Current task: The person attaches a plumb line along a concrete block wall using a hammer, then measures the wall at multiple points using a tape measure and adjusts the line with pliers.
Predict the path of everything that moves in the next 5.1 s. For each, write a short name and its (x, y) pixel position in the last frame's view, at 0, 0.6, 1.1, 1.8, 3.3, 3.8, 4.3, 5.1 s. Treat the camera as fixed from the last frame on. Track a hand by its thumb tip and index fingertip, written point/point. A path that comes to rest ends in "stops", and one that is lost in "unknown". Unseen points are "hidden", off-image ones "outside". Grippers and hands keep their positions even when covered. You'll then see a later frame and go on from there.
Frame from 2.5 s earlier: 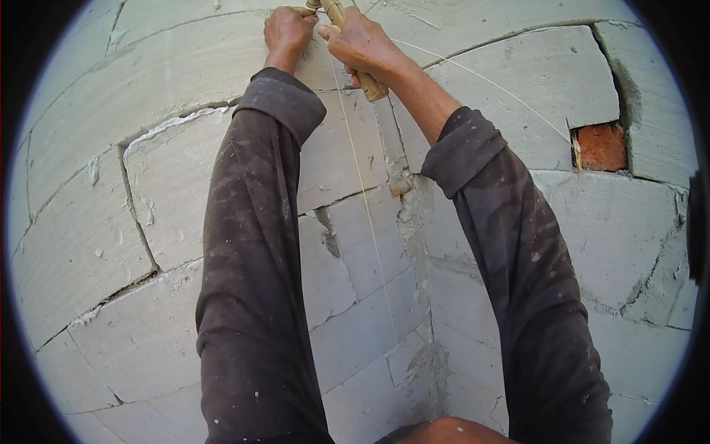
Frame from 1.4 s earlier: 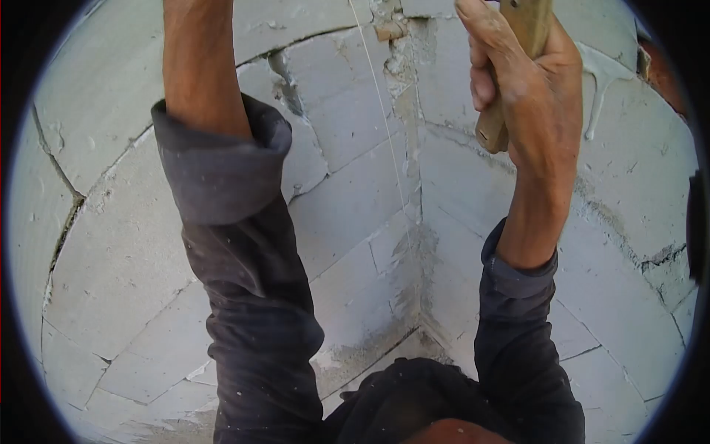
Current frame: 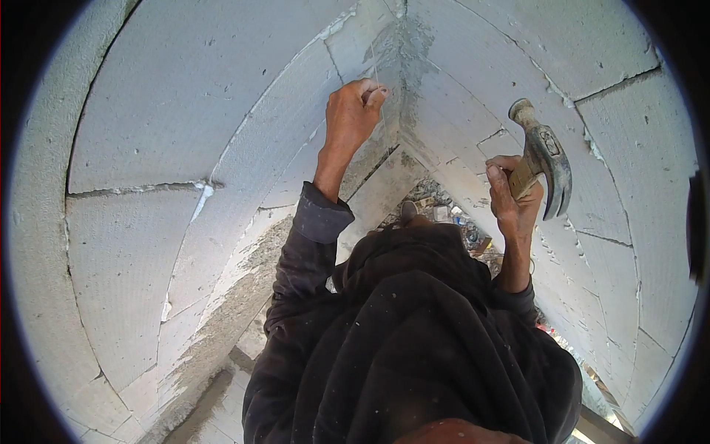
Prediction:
claw hammer with wooden handle: (530, 169) (492, 166) (478, 172) (471, 175) (403, 313) (377, 343) (359, 347) (331, 352)
left hand: (383, 92)/(380, 90) (384, 108)/(384, 96) (385, 110)/(386, 104) (383, 110)/(375, 88) (292, 140)/(293, 138) (318, 134)/(308, 132) (340, 172)/(327, 161) (398, 267)/(402, 261)
right hand: (490, 168)/(492, 166) (465, 174)/(469, 168) (455, 183)/(460, 172) (454, 187)/(457, 182) (396, 316)/(402, 316) (363, 349)/(365, 348) (349, 349)/(351, 348) (324, 349)/(322, 347)

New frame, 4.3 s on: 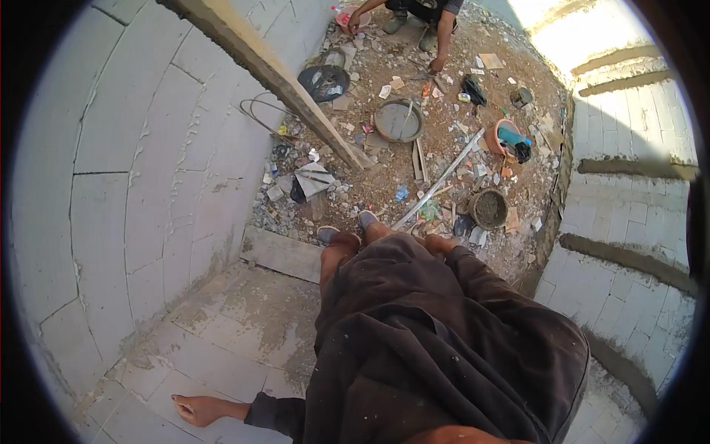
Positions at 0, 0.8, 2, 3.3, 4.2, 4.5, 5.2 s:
claw hammer with wooden handle: (417, 236) (432, 267) (476, 217) (497, 154) hidden hidden (537, 99)
red and black tape measure with yellow blade: hidden hidden hidden (516, 135) (503, 146) (511, 134) (534, 96)
left hand: (173, 393)/(177, 396) (285, 261)/(284, 254) (351, 162)/(351, 160) (511, 136)/(506, 134) (507, 140)/(503, 139) (509, 136)/(506, 135) (514, 103)/(505, 110)
right hand: (420, 249)/(423, 243) (430, 277)/(430, 279) (483, 216)/(476, 216) (497, 152)/(495, 155) (497, 146)/(497, 148) (507, 135)/(506, 137) (533, 99)/(532, 103)

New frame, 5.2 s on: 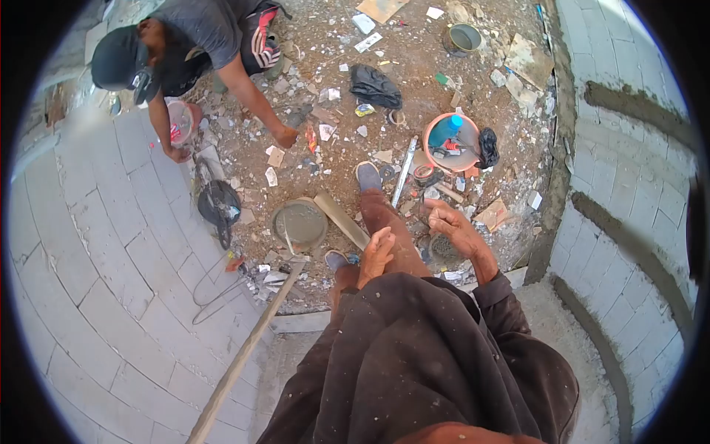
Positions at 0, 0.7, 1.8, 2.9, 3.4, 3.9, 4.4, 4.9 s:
red and black tape measure with yellow blade: (433, 211) (281, 394) (293, 427) outside outside outside stops
left hand: (392, 239)/(391, 230) (267, 403)/(273, 396) (294, 432)/(289, 425) outside outside stops
right hand: (431, 221)/(431, 225) (272, 395)/(279, 378) (292, 428)/(287, 421) outside outside outside stops

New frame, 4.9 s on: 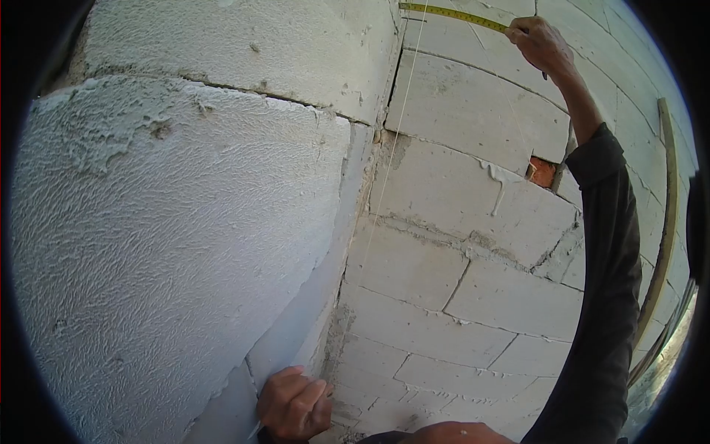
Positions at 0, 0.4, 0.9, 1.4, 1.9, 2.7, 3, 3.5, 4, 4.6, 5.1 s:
white plumb line string: (398, 128) (398, 128) (398, 128) (406, 111) (403, 114) (397, 119) stops
left hand: (328, 386)/(324, 385) (441, 195)/(439, 184) (426, 35)/(409, 29) (418, 24)/(415, 20) (412, 18)/(417, 21) (411, 25)/(415, 27) (411, 24)/(412, 29) (406, 26)/(402, 22) (408, 21)/(408, 24) (411, 21)/(408, 18) (410, 24)/(411, 15)

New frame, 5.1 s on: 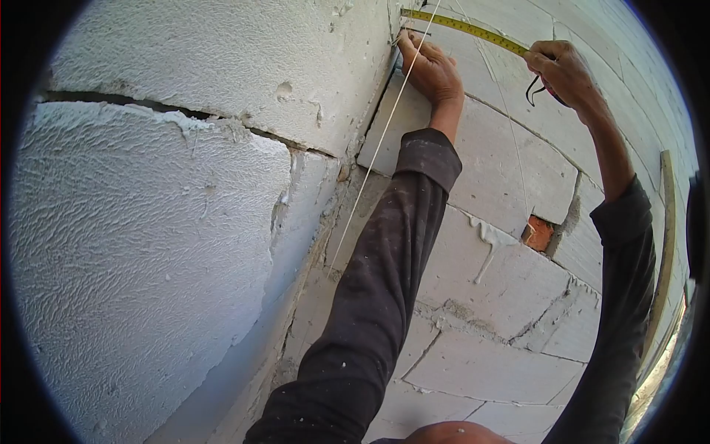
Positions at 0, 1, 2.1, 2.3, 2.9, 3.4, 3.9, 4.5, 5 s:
red and black tape measure with yellow blade: (549, 71) (549, 74) (550, 72) (550, 73) (546, 70) (545, 70) (544, 67) (540, 70) (556, 106)
white plumb line string: (375, 155) (371, 157) (373, 158) (372, 160) (369, 157) (364, 163) (362, 160) (361, 190) (361, 190)
left hand: (410, 35)/(413, 27) (414, 38)/(414, 31) (408, 33)/(412, 32) (408, 32)/(412, 32) (410, 31)/(422, 35) (406, 25)/(427, 38) (423, 45)/(428, 44) (384, 422)/(401, 406) outside
right hand: (526, 55)/(527, 63) (526, 58)/(532, 75) (527, 51)/(533, 70) (528, 55)/(530, 64) (528, 51)/(530, 59) (528, 53)/(530, 61) (526, 55)/(527, 62) (529, 60)/(528, 67) (546, 95)/(540, 98)

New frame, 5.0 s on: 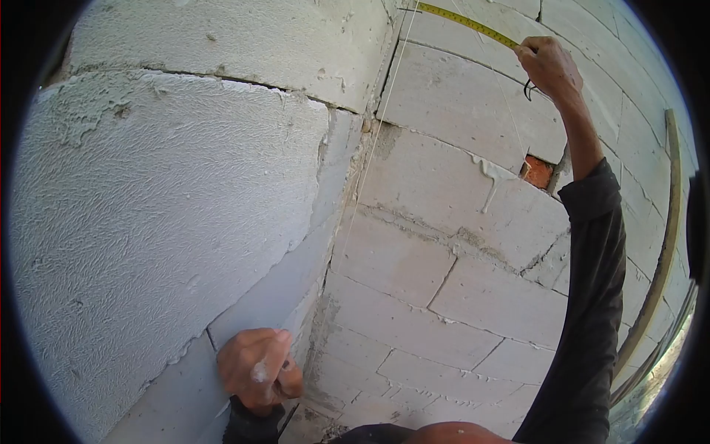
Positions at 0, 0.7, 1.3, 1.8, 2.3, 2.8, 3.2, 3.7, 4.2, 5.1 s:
red and black tape measure with yellow blade: (534, 60) (554, 51) (539, 41) (537, 42) (537, 41) (538, 42) (537, 42) (537, 42) (541, 40) (580, 81)
white plumb line string: (379, 128) (379, 128) (379, 128) (379, 128) (379, 128) (379, 128) (379, 128) (379, 128) (379, 128) (396, 128)
left hand: (278, 357)/(286, 339) (290, 352)/(298, 338) (290, 353)/(298, 340) (291, 352)/(298, 339) (289, 353)/(299, 339) (290, 353)/(299, 339) (290, 354)/(298, 339) (285, 359)/(297, 341) (288, 353)/(299, 340) outside
right hand: (522, 52)/(520, 54) (537, 38)/(541, 42) (522, 29)/(526, 33) (518, 30)/(523, 34) (517, 30)/(523, 35) (518, 30)/(523, 35) (518, 31)/(524, 36) (520, 31)/(526, 37) (524, 26)/(531, 36) (568, 40)/(561, 52)

